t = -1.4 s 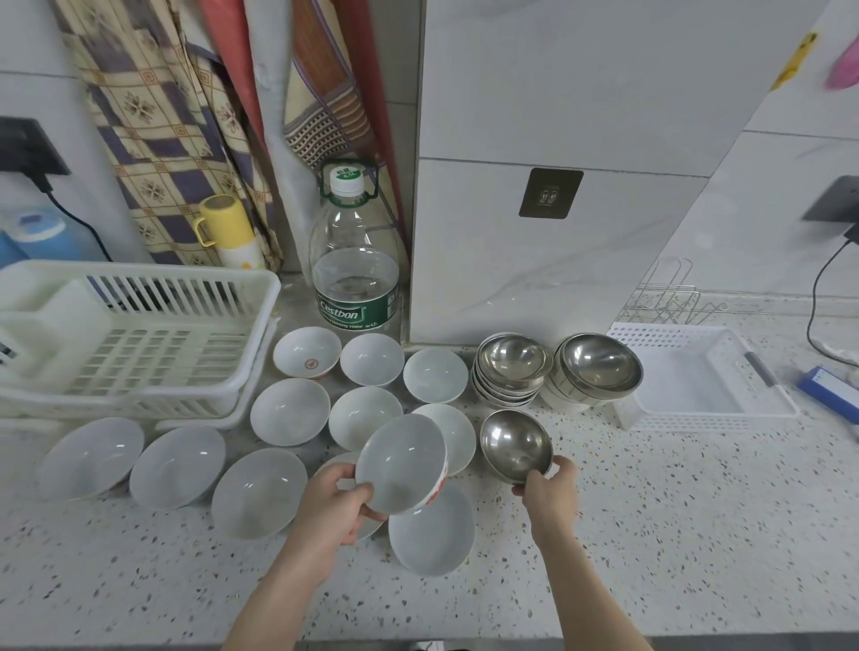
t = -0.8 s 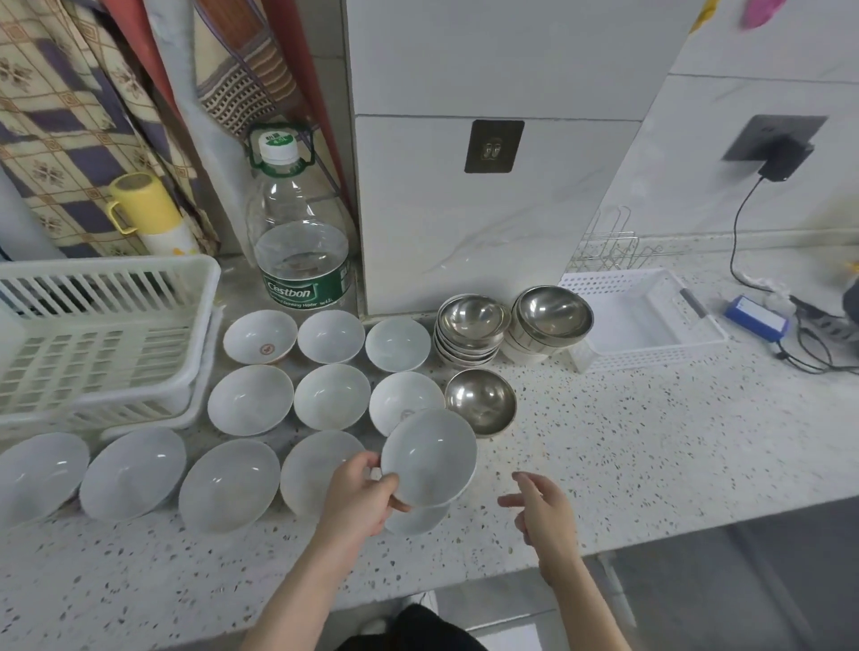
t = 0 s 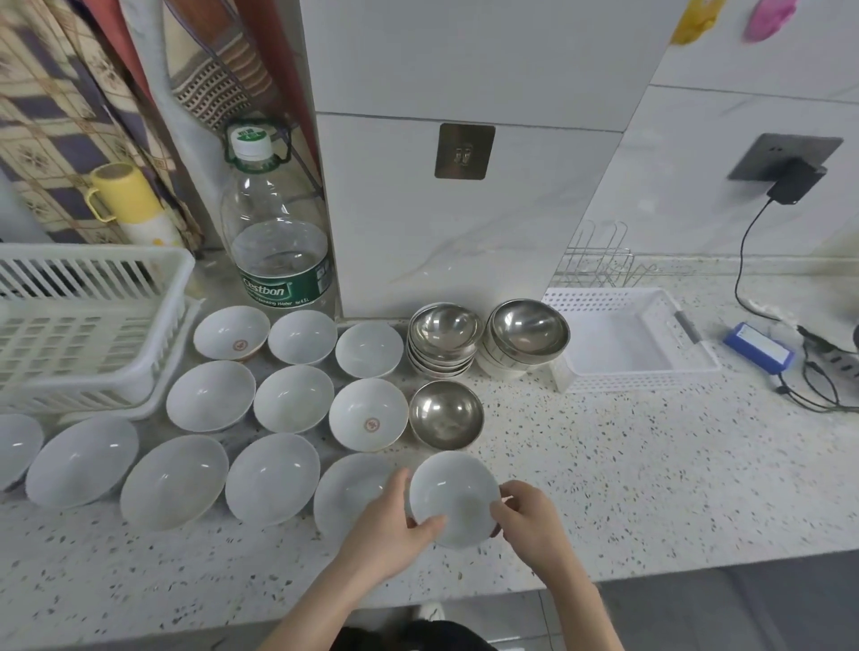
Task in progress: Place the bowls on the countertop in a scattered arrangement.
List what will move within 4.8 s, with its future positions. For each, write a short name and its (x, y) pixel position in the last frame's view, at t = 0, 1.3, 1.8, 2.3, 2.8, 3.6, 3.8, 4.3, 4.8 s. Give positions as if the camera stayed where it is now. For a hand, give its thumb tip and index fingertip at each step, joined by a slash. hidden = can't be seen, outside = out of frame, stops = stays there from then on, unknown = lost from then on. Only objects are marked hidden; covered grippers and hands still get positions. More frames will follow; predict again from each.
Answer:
steel bowl: (444, 332) (444, 332) (444, 332) (444, 326) (392, 327) (363, 366) (353, 371) (344, 387) (400, 408)
off-white ceramic bowl: hidden hidden hidden hidden (449, 330) (445, 330) (441, 327) (465, 356) (543, 396)
left hand: (447, 514)/(419, 470) (449, 536)/(401, 453) (440, 340)/(403, 337) (433, 335)/(412, 327) (379, 347)/(387, 351) (351, 389)/(361, 390) (343, 396)/(352, 395) (329, 416)/(340, 415) (382, 432)/(383, 429)
right hand: (497, 510)/(486, 509) (487, 491)/(476, 487) (522, 415)/(507, 403) (500, 400)/(487, 388) (466, 353)/(469, 376) (467, 352)/(457, 354) (466, 351)/(457, 342) (486, 392)/(473, 382) (559, 446)/(545, 435)

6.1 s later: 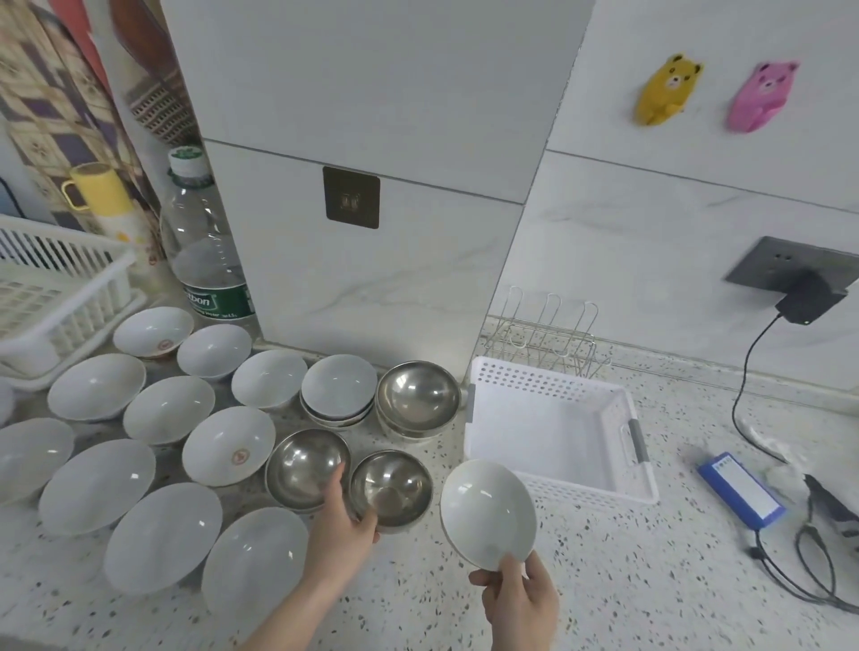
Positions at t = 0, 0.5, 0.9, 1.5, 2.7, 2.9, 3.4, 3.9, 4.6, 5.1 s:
off-white ceramic bowl: (489, 514) (477, 516) (452, 530) (371, 581) (365, 576) stops
white bowl with red pattern: (338, 384) (338, 384) (338, 384) (338, 384) (338, 384) (340, 384) (337, 385) (335, 385) (206, 360) (178, 379)
left hand: (371, 510)/(342, 459) (380, 495)/(337, 469) (348, 499)/(336, 477) (271, 502)/(277, 504) (309, 391)/(302, 383) (314, 394)/(313, 383) (303, 392)/(326, 379) (302, 385)/(326, 374) (194, 381)/(205, 373) (162, 409)/(176, 397)
right hand: (506, 554)/(498, 533) (497, 553)/(490, 531) (473, 567)/(464, 545) (392, 617)/(392, 579) (395, 512)/(407, 506) (365, 501)/(368, 492) (349, 515)/(351, 506) (338, 501)/(331, 495) (343, 426)/(339, 431) (343, 419)/(339, 414)

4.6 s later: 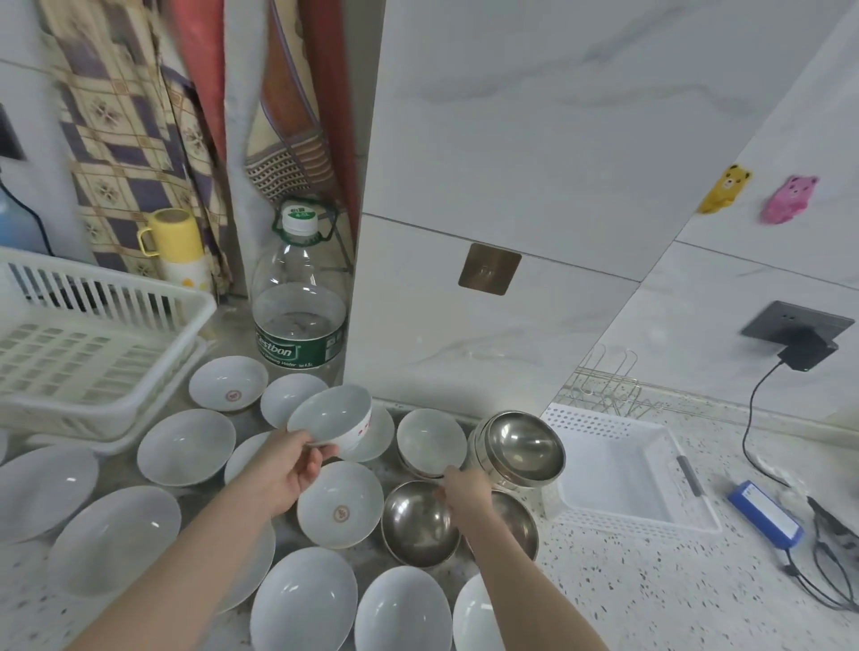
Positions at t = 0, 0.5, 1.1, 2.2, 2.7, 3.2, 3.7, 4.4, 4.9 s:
white bowl with red pattern: (331, 419) (312, 440) (312, 451) (493, 531) (487, 542) (493, 558) (509, 563) outside outside
small white ceramic bowl: (432, 440) (432, 440) (441, 473) (605, 574) (580, 562) (577, 555) (570, 552) stops
left hand: (314, 440)/(328, 432) (291, 471)/(307, 458) (291, 487)/(303, 464) (486, 570)/(488, 540) (485, 583)/(483, 545) (491, 603)/(489, 563) (510, 616)/(501, 561) outside/(565, 616) outside/(603, 618)
right hand: (450, 477)/(441, 482) (444, 470)/(439, 464) (464, 519)/(453, 530) (636, 613)/(621, 607) (612, 596)/(599, 589) (611, 592)/(601, 583) (620, 570)/(620, 569) outside/(621, 641) outside/(611, 644)

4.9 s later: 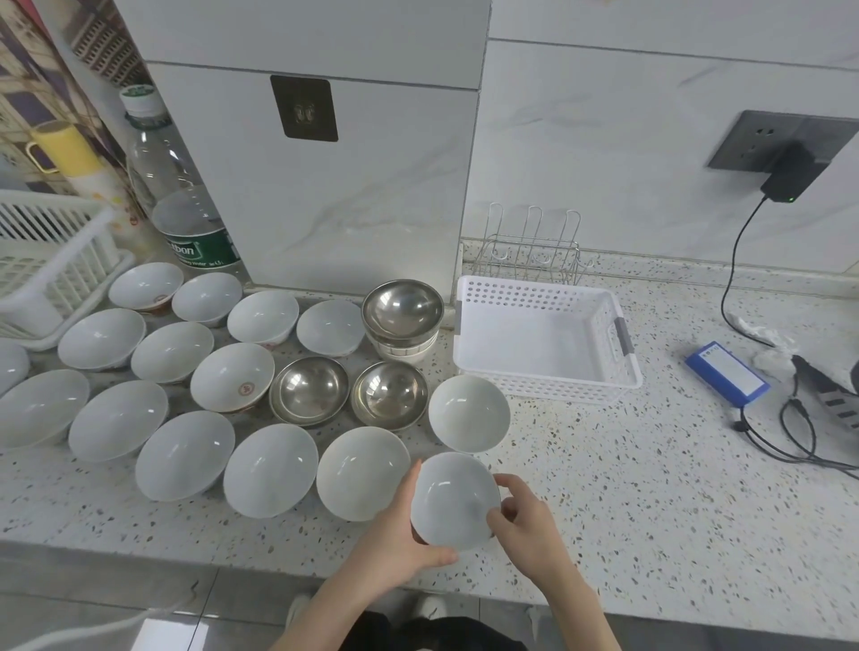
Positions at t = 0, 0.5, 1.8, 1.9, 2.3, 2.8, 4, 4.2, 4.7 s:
large steel bowl: (403, 310) (403, 310) (402, 312) (401, 312) (397, 280) (307, 308) (325, 327) (363, 334) (446, 385)
cream ceramic bowl: hidden hidden hidden hidden (386, 312) (386, 312) (458, 295) (544, 337) (579, 429)
left hand: (465, 557)/(446, 454) (465, 552)/(437, 449) (377, 323)/(370, 293) (376, 317)/(368, 287) (373, 300)/(355, 257) (296, 337)/(298, 322) (314, 359)/(315, 341) (350, 368)/(349, 353) (428, 421)/(424, 397)
right hand: (493, 514)/(483, 485) (488, 508)/(484, 482) (474, 420)/(465, 412) (470, 416)/(461, 410) (462, 407)/(452, 403) (412, 337)/(435, 326) (488, 348)/(490, 327) (566, 390)/(574, 358) (599, 465)/(603, 427)

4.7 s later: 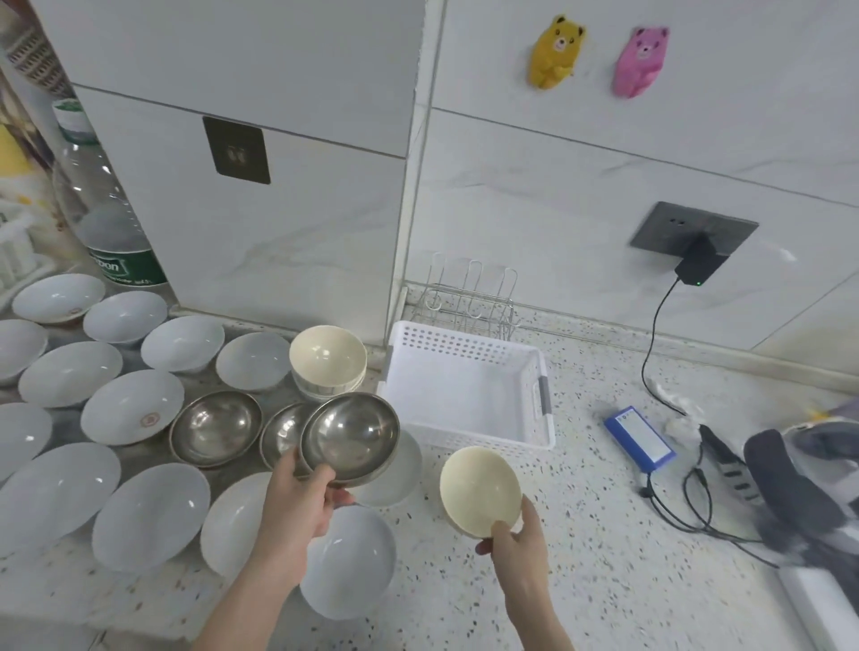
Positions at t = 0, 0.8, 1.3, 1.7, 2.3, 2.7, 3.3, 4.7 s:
large steel bowl: (350, 438) (360, 467) (421, 503) (455, 560) (445, 573) stops
cream ceramic bowl: (481, 491) (463, 476) stops
cream striped bowl: (327, 357) (327, 357) (327, 357) (327, 357) (327, 357) (327, 357) (327, 357) (233, 333)
left hand: (328, 474)/(329, 447) (339, 503)/(334, 474) (392, 534)/(391, 488) (435, 566)/(424, 518) (448, 632)/(408, 516) (436, 616)/(408, 518) (321, 362)/(293, 360) (214, 362)/(220, 349)
right hand: (501, 528)/(512, 487) (486, 510)/(494, 468) (512, 501)/(507, 496) (486, 566)/(483, 571) (475, 575)/(474, 585) (485, 549)/(484, 548) (435, 451)/(433, 439) (348, 383)/(359, 384)

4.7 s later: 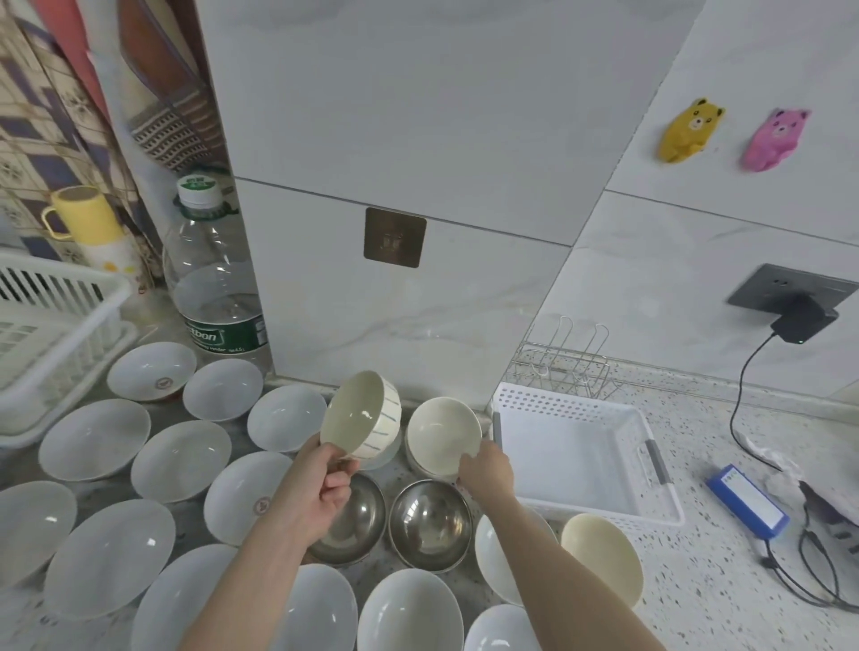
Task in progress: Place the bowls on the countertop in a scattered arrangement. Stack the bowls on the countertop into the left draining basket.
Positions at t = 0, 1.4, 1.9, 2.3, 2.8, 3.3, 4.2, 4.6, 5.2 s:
cream striped bowl: (361, 416) (553, 509) (610, 561) (656, 591) outside outside outside outside hidden
ivory ceramic bowl: (444, 435) (710, 556) (688, 580) (686, 573) (686, 573) (686, 573) (686, 573) (686, 573) hidden
left hand: (346, 450)/(353, 436) (531, 551)/(538, 525) (586, 604)/(590, 565) (617, 621)/(627, 567) outside/(696, 625) outside/(673, 617) (552, 644)/outside outside outside
right hand: (468, 459)/(471, 457) (741, 602)/(728, 567) (722, 624)/(711, 589) (723, 598)/(720, 591) outside outside (693, 632)/(678, 627) outside outside

